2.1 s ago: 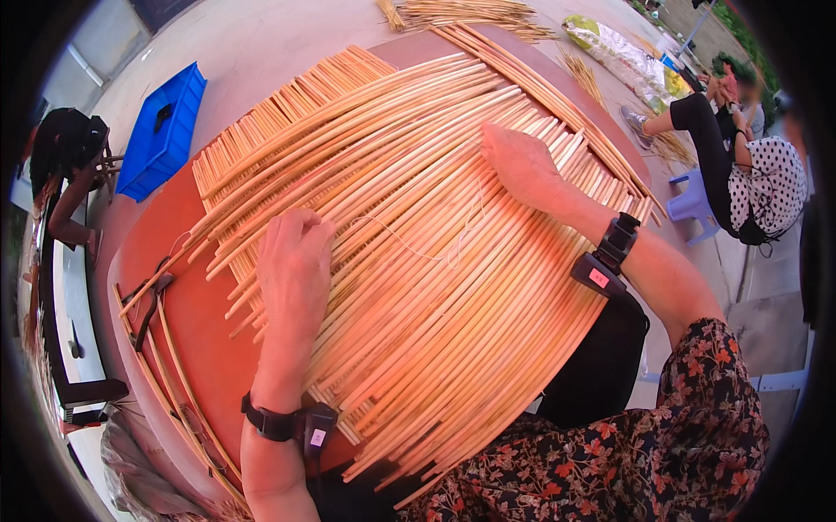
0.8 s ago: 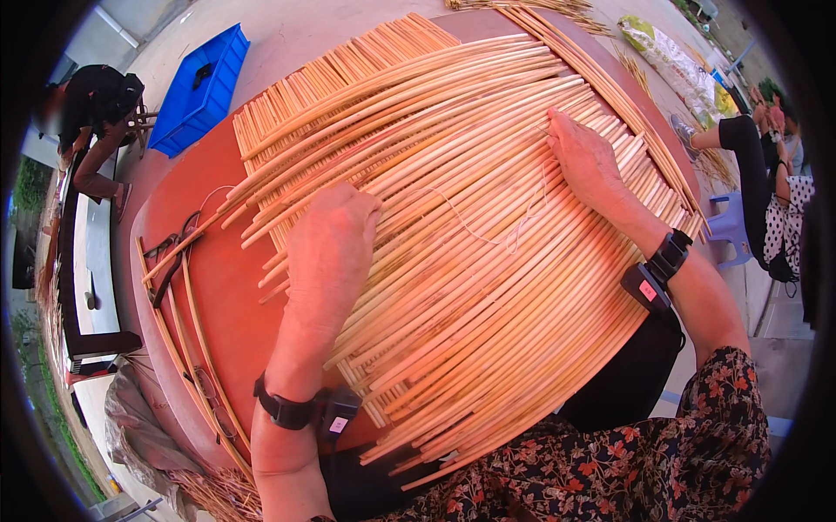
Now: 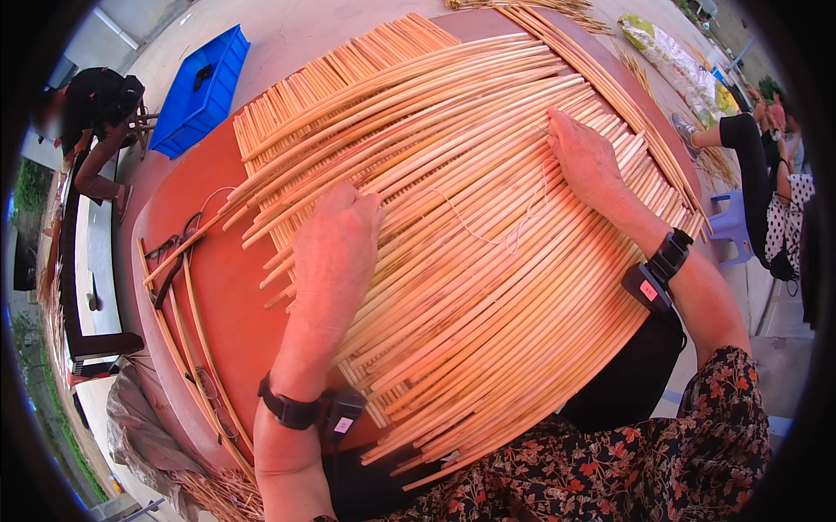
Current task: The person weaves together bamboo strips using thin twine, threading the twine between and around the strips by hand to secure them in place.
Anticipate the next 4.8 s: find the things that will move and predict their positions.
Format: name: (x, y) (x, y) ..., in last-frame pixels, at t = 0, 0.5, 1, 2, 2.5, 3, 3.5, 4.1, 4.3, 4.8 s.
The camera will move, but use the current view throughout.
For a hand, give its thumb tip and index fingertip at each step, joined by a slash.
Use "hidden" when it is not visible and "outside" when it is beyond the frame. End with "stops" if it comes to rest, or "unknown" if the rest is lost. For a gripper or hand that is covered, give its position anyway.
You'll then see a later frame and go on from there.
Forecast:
thin white twine: (506, 245) (505, 245) (506, 244) (504, 243) (423, 197) stops
panel of bamboo strips: (491, 268) (492, 269) (493, 269) (492, 271) (491, 284) stops
right hand: (553, 135)/(562, 131) (553, 135)/(560, 128) (553, 137)/(558, 123) (553, 132)/(557, 124) (432, 209)/(442, 210) (434, 216)/(432, 216) stops

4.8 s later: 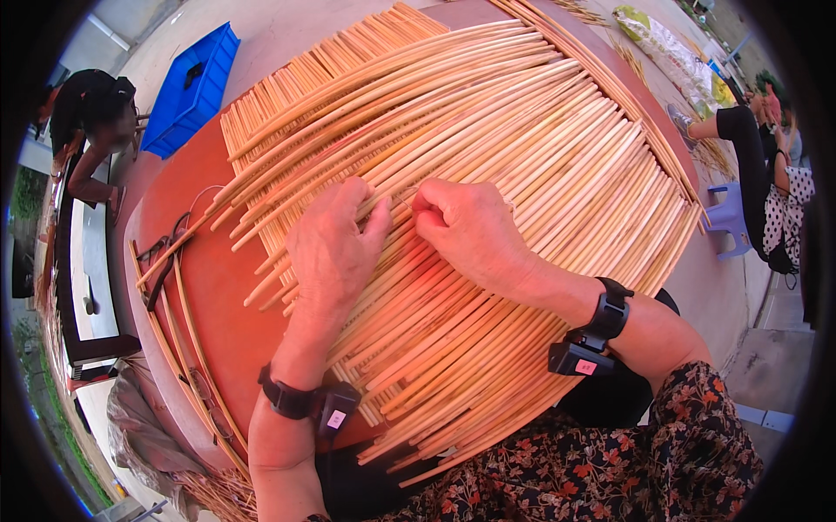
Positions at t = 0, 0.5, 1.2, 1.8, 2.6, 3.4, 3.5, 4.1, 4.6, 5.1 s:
thin white twine: (411, 193) (432, 253) (421, 243) (410, 221) (397, 223) (400, 144) (409, 110) (408, 185) (393, 164) (401, 189)
panel of bamboo strips: (485, 284) (484, 287) (482, 282) (478, 282) (480, 285) (481, 270) (483, 271) (481, 265) stops
left hand: (382, 201)/(364, 196) (387, 202)/(367, 199) (389, 204)/(369, 199) (388, 201)/(377, 185) stops
right hand: (424, 212)/(426, 212) (416, 207)/(418, 204) (412, 197)/(415, 200) (416, 194)/(420, 198) (400, 183)/(400, 169) outside outside (404, 175)/(394, 166) (392, 144)/(395, 133) (404, 170)/(400, 162)

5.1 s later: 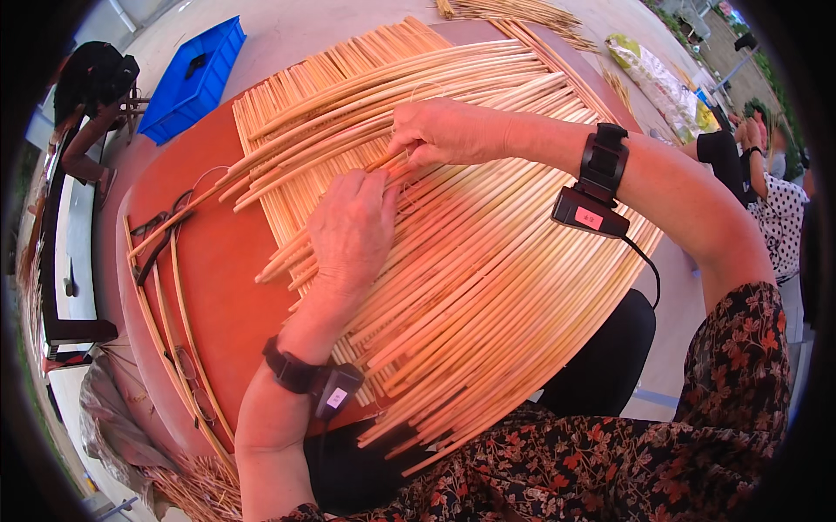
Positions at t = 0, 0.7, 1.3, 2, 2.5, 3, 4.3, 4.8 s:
thin white twine: (402, 183) (417, 111) (416, 112) (426, 106) (434, 99) (418, 107) (376, 137) (377, 135)
left hand: (393, 191)/(384, 178) (394, 190)/(384, 177) (385, 196)/(389, 186) (406, 205)/(394, 191) (401, 198)/(405, 184) (391, 230)/(398, 211) (402, 226)/(399, 186) (403, 225)/(403, 186)
right hand: (407, 166)/(403, 159) (452, 31)/(448, 20) (445, 22)/(450, 30) (455, 12)/(459, 23) (444, 5)/(443, 16) (423, 35)/(416, 43) (370, 50)/(363, 58) (379, 45)/(368, 51)

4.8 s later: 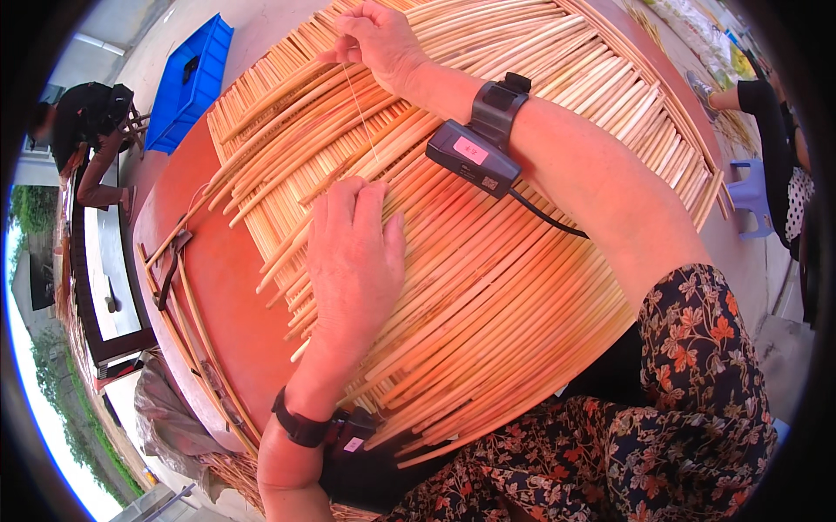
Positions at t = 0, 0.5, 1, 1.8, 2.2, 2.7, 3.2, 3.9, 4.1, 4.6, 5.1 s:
thin white twine: (361, 115) (360, 115) (359, 116) (476, 326) (476, 326) (476, 326) (345, 227) (431, 274) (451, 305) stops
panel of bamboo strips: (477, 248) (474, 249) (483, 236) (505, 218) (511, 210) (502, 222) (485, 213) (485, 214) (481, 215) (485, 218) (490, 221)
long bamboo strip: hidden hidden hidden hidden hidden hidden hidden hidden (393, 102) (406, 105) (418, 125)
left hand: (392, 223)/(381, 181) (396, 219)/(374, 174) (404, 218)/(376, 173) (393, 219)/(373, 178) (399, 231)/(367, 186) (420, 257)/(367, 191) (294, 182)/(297, 160) (471, 392)/(504, 368) (315, 171)/(319, 167) (356, 172)/(350, 166) (343, 176)/(339, 169)
right hand: (336, 16)/(327, 25) (337, 17)/(329, 26) (332, 20)/(329, 30) (542, 96)/(542, 60) (535, 115)/(546, 67) (536, 115)/(557, 67) (539, 114)/(557, 66) stops

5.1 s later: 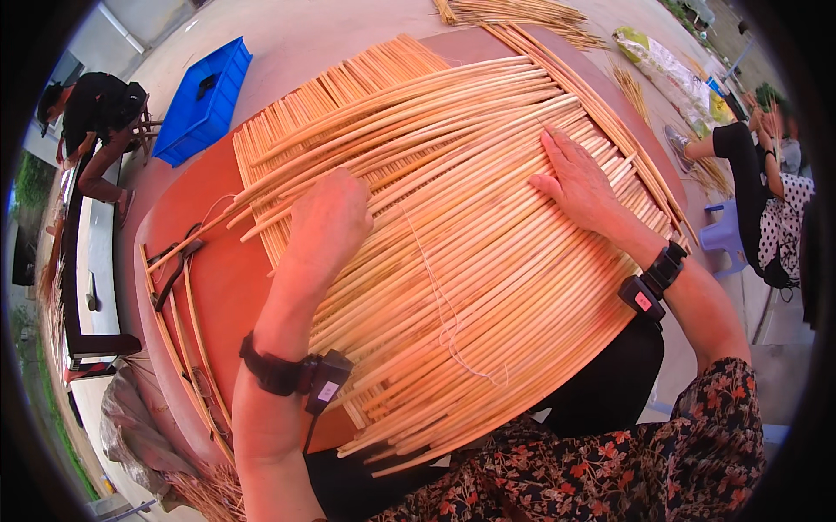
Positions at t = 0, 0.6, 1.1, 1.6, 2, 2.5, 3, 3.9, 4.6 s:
metal needle: hidden hidden hidden hidden hidden (522, 114) (454, 206) hidden hidden
long bamboo strip: (425, 175) (434, 167) (437, 162) (431, 166) stops
left hand: (356, 211)/(352, 205) (359, 211)/(362, 199) (370, 210)/(372, 184) (376, 207)/(374, 186) (384, 205)/(376, 201) (381, 203)/(375, 199) stops
right hand: (532, 176)/(548, 133) (528, 179)/(546, 135) (514, 154)/(523, 113) (511, 154)/(526, 110) (514, 155)/(527, 110) (509, 146)/(507, 127) (466, 210)/(460, 204) (539, 189)/(540, 185) (524, 101)/(530, 105)

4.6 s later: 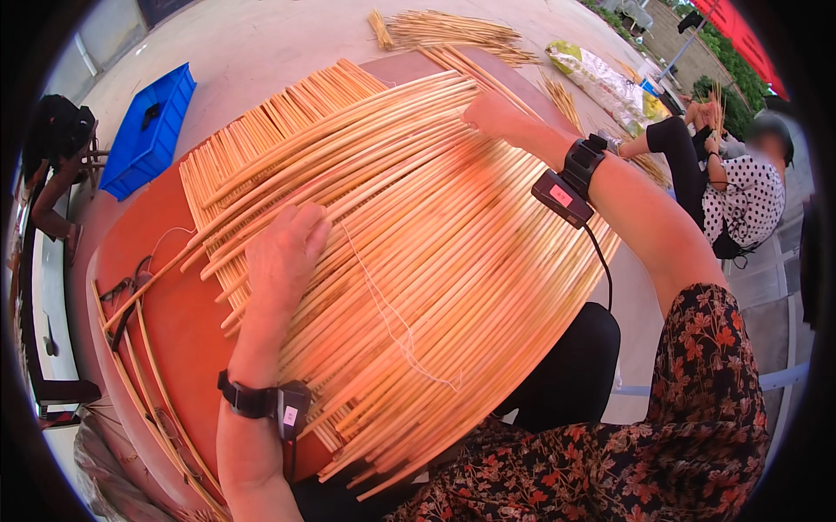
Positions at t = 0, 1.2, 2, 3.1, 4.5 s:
thin white twine: (400, 337) (400, 337) (498, 422) (390, 409) (438, 325)
metal needle: hidden (506, 250) (472, 245) (371, 366) (408, 292)
panel of bamboo strips: (431, 281) (512, 357) stops
left hand: (324, 222)/(319, 219) (369, 326)/(360, 314) (330, 444)/(343, 412) (275, 390)/(262, 338) (417, 332)/(407, 331)
right hand: (458, 120)/(465, 123) (518, 250)/(503, 258) (486, 255)/(471, 268) (406, 362)/(408, 358) (446, 300)/(432, 310)

